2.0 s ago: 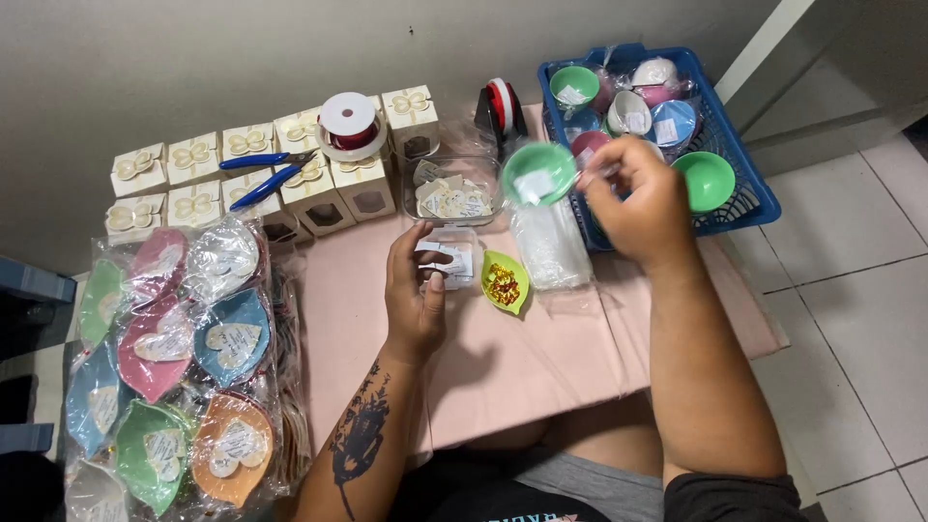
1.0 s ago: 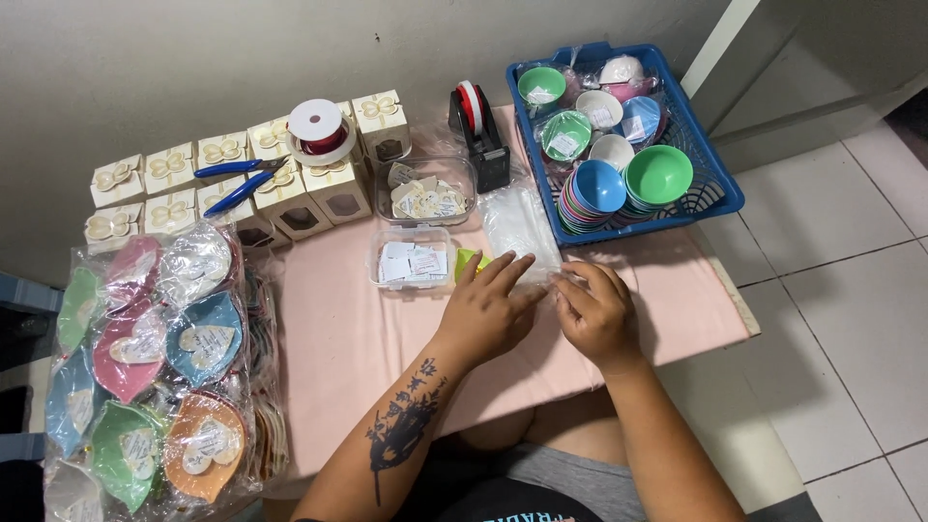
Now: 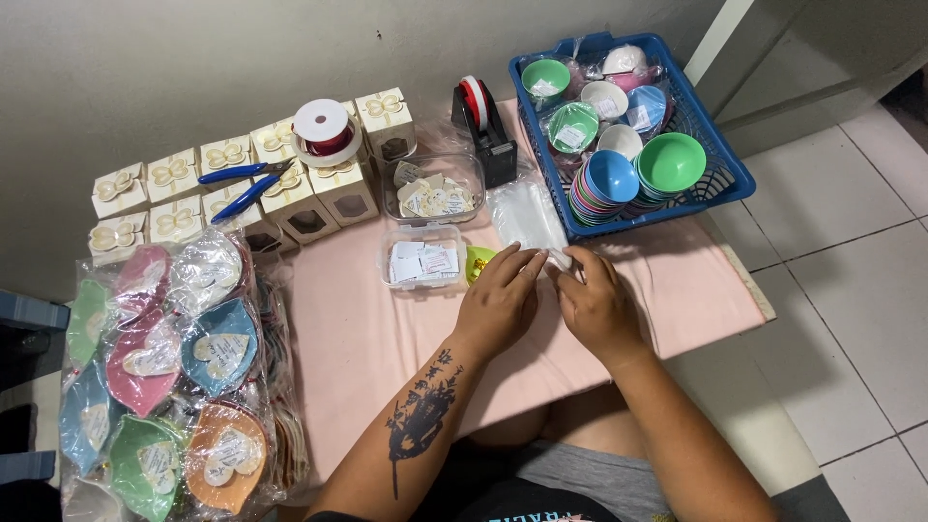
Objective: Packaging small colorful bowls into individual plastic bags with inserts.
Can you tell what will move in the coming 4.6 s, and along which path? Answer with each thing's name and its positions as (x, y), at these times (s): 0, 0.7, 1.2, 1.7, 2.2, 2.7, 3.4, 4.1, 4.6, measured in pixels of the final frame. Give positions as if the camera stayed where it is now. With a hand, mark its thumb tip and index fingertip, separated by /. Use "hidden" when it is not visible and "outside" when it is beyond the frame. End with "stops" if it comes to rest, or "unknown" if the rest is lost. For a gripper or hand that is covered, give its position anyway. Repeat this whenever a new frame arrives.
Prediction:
clear plastic bag: hidden hidden hidden hidden hidden hidden (557, 263) (596, 278) (495, 232)
left hand: (532, 281)/(547, 253) (543, 273)/(542, 267) (537, 275)/(538, 272) (540, 270)/(543, 259) (537, 274)/(540, 268) (538, 273)/(547, 263) (546, 280)/(546, 270) (544, 289)/(546, 273) (423, 246)/(437, 238)
right hand: (562, 275)/(558, 277) (572, 276)/(561, 265) (572, 268)/(562, 258) (560, 270)/(561, 257) (559, 267)/(558, 255) (563, 260)/(558, 255) (555, 275)/(566, 262) (636, 275)/(644, 290) (520, 219)/(536, 224)

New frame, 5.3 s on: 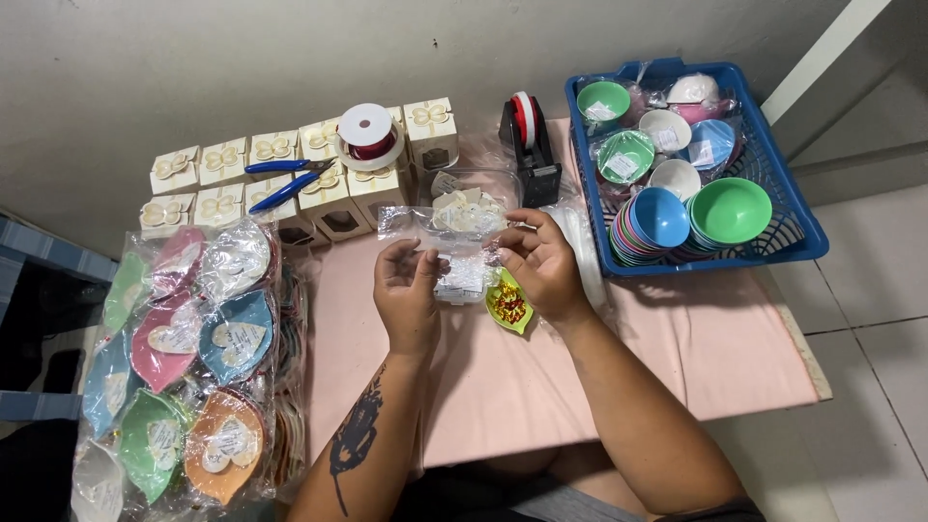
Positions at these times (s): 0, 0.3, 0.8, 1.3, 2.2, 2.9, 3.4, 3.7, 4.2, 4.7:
clear plastic bag: (447, 235) (464, 255) (451, 253) (418, 271) (422, 267) (450, 274) (445, 273) (450, 271) (453, 270) (418, 260)
small blue bowl: (661, 218) (661, 218) (661, 218) (661, 218) (661, 218) (661, 218) (661, 218) (658, 212) (659, 212) (483, 272)
left hand: (430, 251)/(414, 245) (448, 260)/(427, 249) (433, 261)/(421, 242) (387, 255)/(408, 210) (393, 247)/(407, 214) (438, 256)/(446, 221) (435, 260)/(442, 226) (440, 261)/(445, 224) (439, 258)/(446, 223) (395, 248)/(416, 216)
right hand: (499, 254)/(508, 216) (504, 241)/(525, 247) (504, 240)/(490, 239) (443, 296)/(442, 289) (435, 314)/(414, 288) (456, 303)/(447, 281) (558, 257)/(556, 248) (647, 241)/(650, 223) (663, 230)/(648, 220) (482, 296)/(475, 301)

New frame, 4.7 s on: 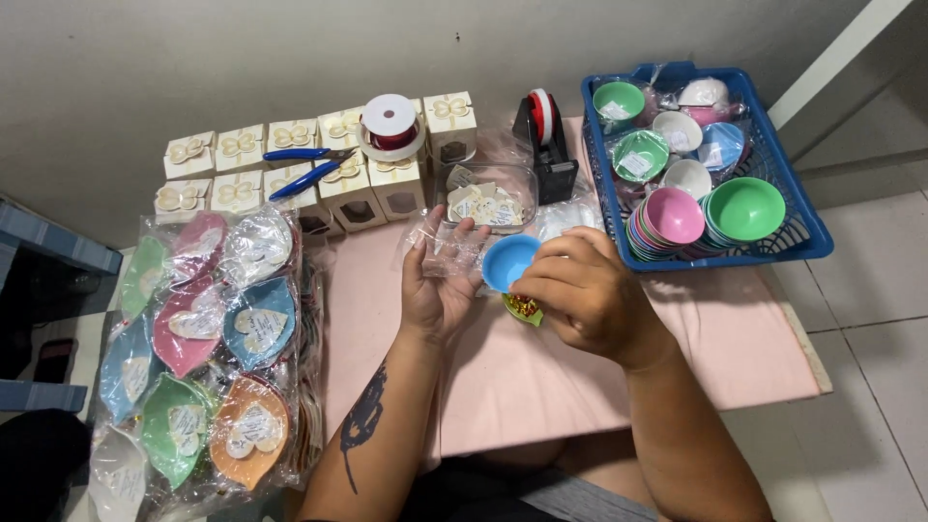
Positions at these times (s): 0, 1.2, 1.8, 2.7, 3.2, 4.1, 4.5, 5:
clear plastic bag: (442, 254) (447, 243) (470, 240) (479, 236) (479, 246) (438, 235) (433, 236) (429, 236)
small blue bowl: (512, 265) (472, 255) (481, 247) (484, 237) (474, 248) (411, 230) stops
left hand: (422, 240)/(440, 209) (468, 258)/(429, 214) (455, 248)/(442, 217) (443, 244)/(435, 220) (456, 247)/(443, 234) (443, 248)/(374, 214) stops
right hand: (522, 288)/(515, 292) (494, 267)/(491, 246) (515, 236)/(523, 225) (540, 219)/(539, 221) (525, 224)/(530, 230) (506, 241)/(505, 233) (483, 275)/(487, 255) (482, 276)/(489, 264)

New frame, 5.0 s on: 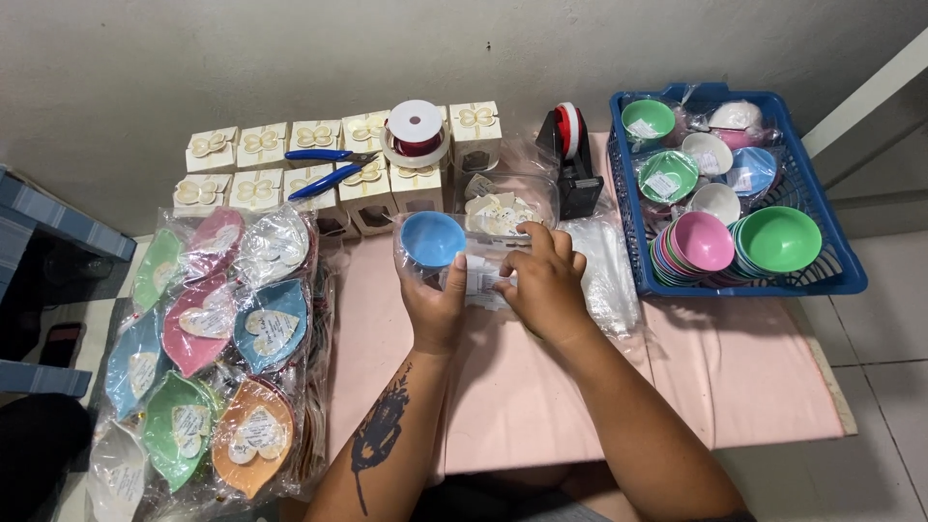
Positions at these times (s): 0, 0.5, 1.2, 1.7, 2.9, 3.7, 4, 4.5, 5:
clear plastic bag: (452, 246) (462, 249) (451, 242) (467, 243) (484, 245) (498, 250) (496, 248) (497, 258) (501, 258)
small blue bowl: (432, 239) (442, 241) (432, 236) (451, 237) (479, 242) (498, 250) (495, 248) (494, 258) (501, 258)
small white paper insert: hidden (506, 287) (516, 249) (516, 255) (498, 247) (493, 258) stops
left hand: (462, 254)/(400, 222) (469, 257)/(411, 223) (457, 259)/(427, 225) (471, 261)/(445, 221) (505, 262)/(476, 234) (510, 276)/(487, 251) (507, 271)/(484, 235) (465, 252)/(460, 234) (481, 261)/(468, 239)
right hand: (501, 289)/(510, 278) (512, 270)/(516, 269) (536, 242)/(528, 238) (538, 247)/(532, 241) (520, 266)/(515, 243) (510, 281)/(521, 270) (514, 273)/(515, 265) (536, 256)/(533, 250) (541, 244)/(532, 245)

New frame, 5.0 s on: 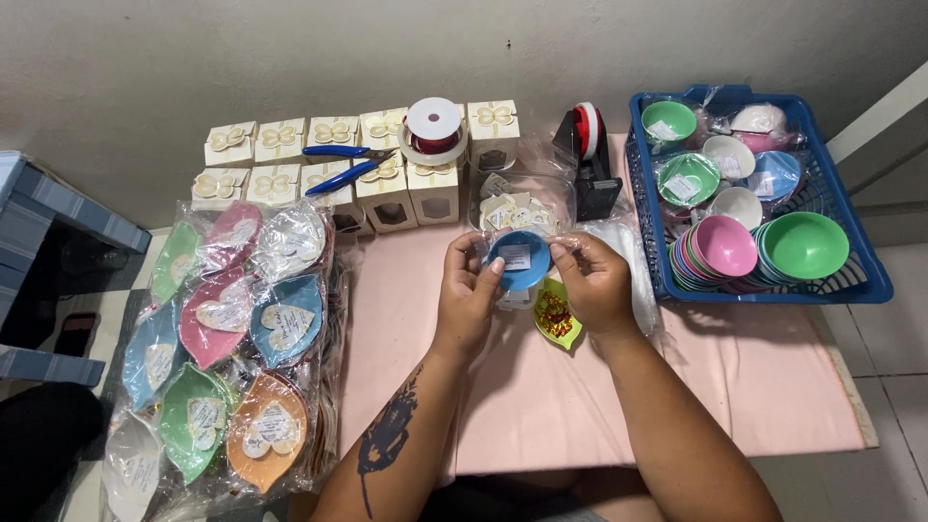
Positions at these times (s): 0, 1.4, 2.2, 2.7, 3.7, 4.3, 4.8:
clear plastic bag: (518, 260) (518, 265) (523, 270) (524, 274) (534, 282) (534, 290) (488, 266)
small blue bowl: (518, 260) (516, 268) (516, 277) (513, 281) (517, 295) (521, 303) (485, 274)
small white paper insert: (515, 257) (514, 267) (513, 278) (513, 286) hidden hidden hidden
left hand: (498, 262)/(485, 240) (498, 260)/(493, 243) (534, 293)/(518, 242) (541, 291)/(517, 244) (505, 264)/(545, 277) (517, 272)/(544, 291) (461, 250)/(499, 249)
right hand: (559, 246)/(550, 247) (548, 254)/(550, 248) (551, 252)/(543, 257) (571, 247)/(559, 244) (576, 275)/(586, 218) (561, 252)/(569, 262) (503, 312)/(502, 276)

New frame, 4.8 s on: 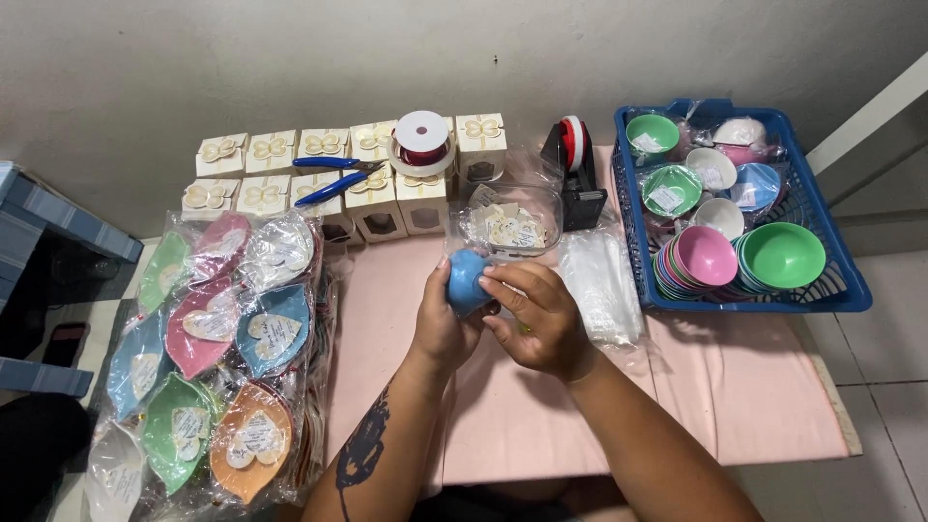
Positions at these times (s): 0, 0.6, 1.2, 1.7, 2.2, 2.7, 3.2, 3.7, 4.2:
clear plastic bag: (470, 273) (489, 276) (494, 288) (506, 293) (509, 293) (516, 311) (500, 296) (512, 306) (496, 290)
small blue bowl: (467, 281) (484, 283) (491, 291) (502, 300) (501, 307) (511, 323) (495, 306) (509, 314) (492, 298)
left hand: (444, 257)/(482, 256) (452, 277)/(486, 254) (475, 283)/(501, 258) (524, 307)/(520, 268) (522, 306)/(524, 283) (521, 316)/(530, 310) (510, 299)/(514, 285) (522, 312)/(525, 301) (506, 296)/(502, 254)
right hand: (483, 318)/(481, 283) (496, 311)/(495, 273) (506, 294)/(504, 284) (519, 282)/(516, 280) (519, 286)/(525, 283) (530, 281)/(536, 281) (504, 305)/(513, 259) (524, 282)/(533, 286) (510, 293)/(518, 270)

